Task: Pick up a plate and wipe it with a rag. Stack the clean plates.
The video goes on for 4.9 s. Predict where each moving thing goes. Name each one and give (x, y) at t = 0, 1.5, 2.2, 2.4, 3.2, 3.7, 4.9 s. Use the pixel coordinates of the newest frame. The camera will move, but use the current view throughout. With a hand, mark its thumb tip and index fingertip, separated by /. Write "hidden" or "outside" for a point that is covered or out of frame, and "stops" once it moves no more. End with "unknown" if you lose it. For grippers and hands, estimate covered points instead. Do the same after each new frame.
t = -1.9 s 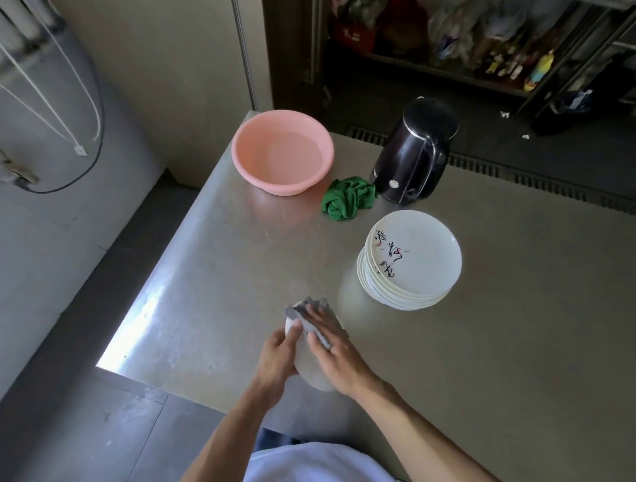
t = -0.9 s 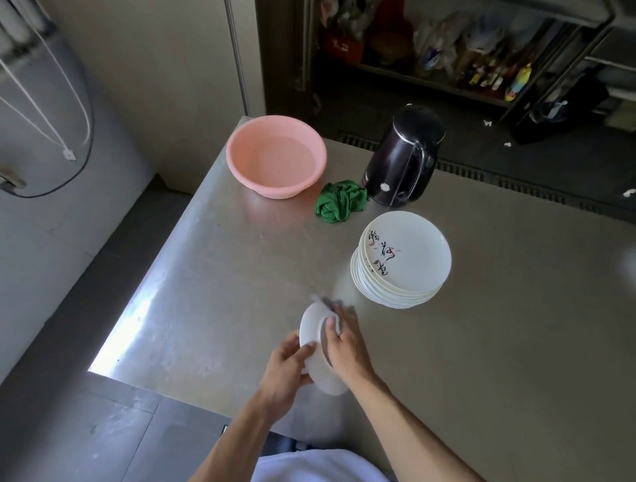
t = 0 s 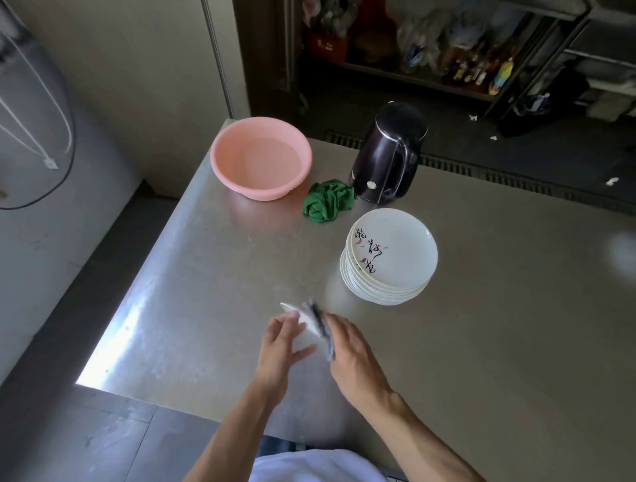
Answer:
white plate with calligraphy: (308, 326) (259, 318) (289, 277) (352, 251) (398, 248) stops
gray rag: (320, 324) (307, 314) (235, 310) stops
left hand: (297, 316)/(301, 317) (212, 323)/(230, 317) (235, 280)/(255, 275) (299, 245)/(319, 241) (361, 235)/(351, 219) (376, 265)/(338, 234) (371, 235)/(367, 218)
right hand: (334, 338)/(321, 310) (314, 321)/(302, 316) (334, 281)/(331, 261) (393, 268)/(392, 244) (435, 272)/(438, 251) (441, 215)/(437, 207) (436, 247)/(439, 227)

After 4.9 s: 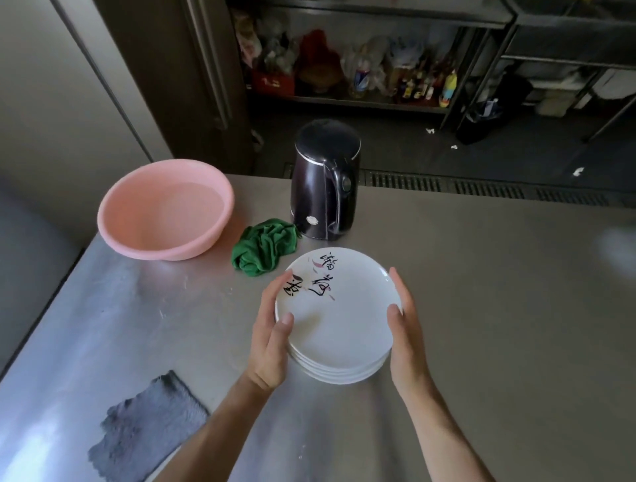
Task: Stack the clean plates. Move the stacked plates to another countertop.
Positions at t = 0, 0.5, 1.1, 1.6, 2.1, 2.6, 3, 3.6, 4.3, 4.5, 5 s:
white plate with calligraphy: (339, 308) (342, 307) (344, 302) (349, 293) (350, 273) (381, 307) (532, 416) outside outside outside outside
stack of white plates: (339, 316) (341, 315) (344, 310) (349, 300) (348, 286) (378, 319) (523, 426) outside outside outside outside
left hand: (294, 299)/(294, 271) (296, 295)/(291, 268) (300, 286)/(298, 264) (305, 285)/(302, 247) (298, 267)/(306, 231) (316, 300)/(323, 247) (443, 427)/(431, 342) outside outside outside outside
right hand: (390, 300)/(392, 269) (392, 309)/(399, 274) (386, 320)/(402, 271) (402, 319)/(409, 274) (403, 297)/(411, 253) (444, 343)/(450, 274) (606, 440)/(580, 340) outside outside outside outside

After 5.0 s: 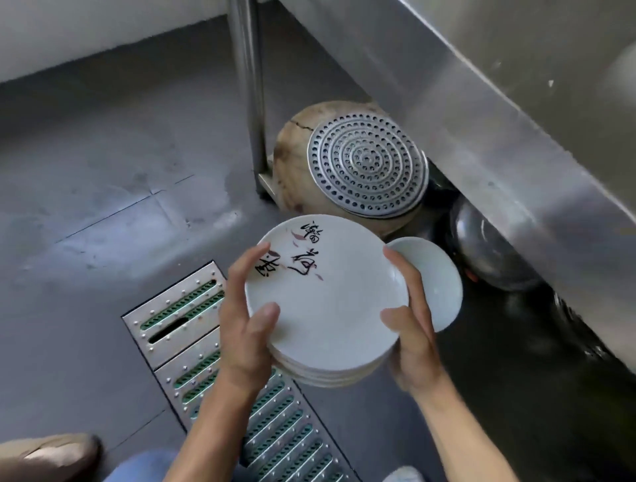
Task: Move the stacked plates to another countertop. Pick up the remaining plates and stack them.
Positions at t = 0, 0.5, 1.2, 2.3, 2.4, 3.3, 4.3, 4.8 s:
white plate with calligraphy: (326, 292) (467, 328) (526, 388) (495, 363) (494, 363) (493, 367) (510, 375) (510, 375)
stack of white plates: (326, 301) (462, 332) (514, 393) (487, 367) (487, 367) (486, 370) (506, 378) (506, 378)
left hand: (271, 294)/(264, 241) (440, 310)/(443, 276) (504, 366)/(517, 345) (465, 348)/(484, 327) (462, 349)/(483, 328) (475, 359)/(482, 330) (294, 278)/(285, 238) unknown
right hand: (377, 307)/(378, 249) (494, 344)/(507, 307) (543, 413)/(554, 393) (510, 387)/(526, 364) (508, 388)/(525, 365) (503, 383)/(520, 369) (299, 327)/(326, 239) unknown

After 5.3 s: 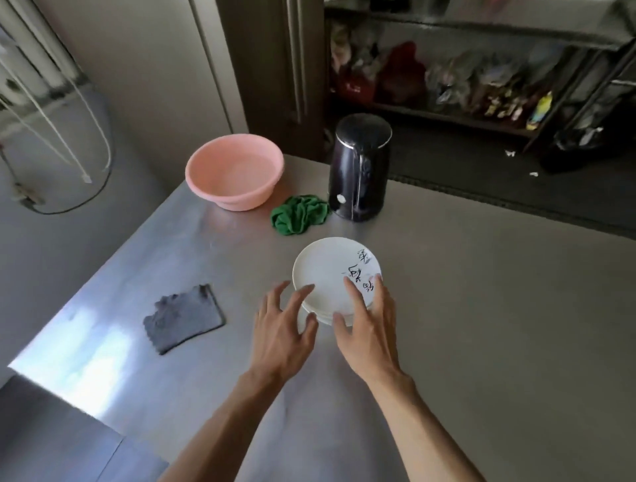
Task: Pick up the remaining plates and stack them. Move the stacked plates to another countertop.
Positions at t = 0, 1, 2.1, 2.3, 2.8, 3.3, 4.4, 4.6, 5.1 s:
stack of white plates: (337, 280) (340, 285) (247, 467) outside outside (256, 468) (397, 432) (398, 435) (401, 430)
left hand: (311, 316)/(309, 287) (310, 272)/(306, 247) outside/(172, 460) outside outside outside/(219, 472) (374, 429)/(375, 408) (374, 431)/(376, 407) (375, 422)/(376, 403)
right hand: (337, 315)/(348, 280) (364, 281)/(375, 262) (294, 458)/(277, 399) outside/(198, 470) outside (275, 459)/(266, 434) (417, 438)/(417, 415) (418, 437)/(417, 417) (421, 430)/(420, 413)

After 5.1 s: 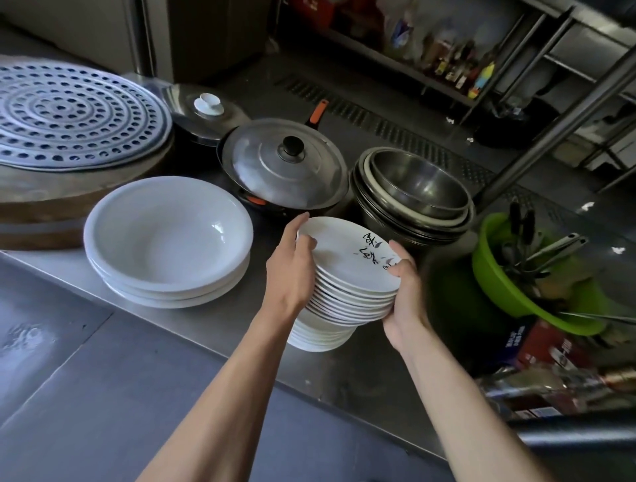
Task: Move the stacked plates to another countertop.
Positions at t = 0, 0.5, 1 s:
left hand: (304, 236)/(309, 210) (298, 244)/(300, 211) (302, 261)/(298, 222)
right hand: (387, 268)/(387, 243) (377, 274)/(381, 245) (370, 285)/(379, 246)

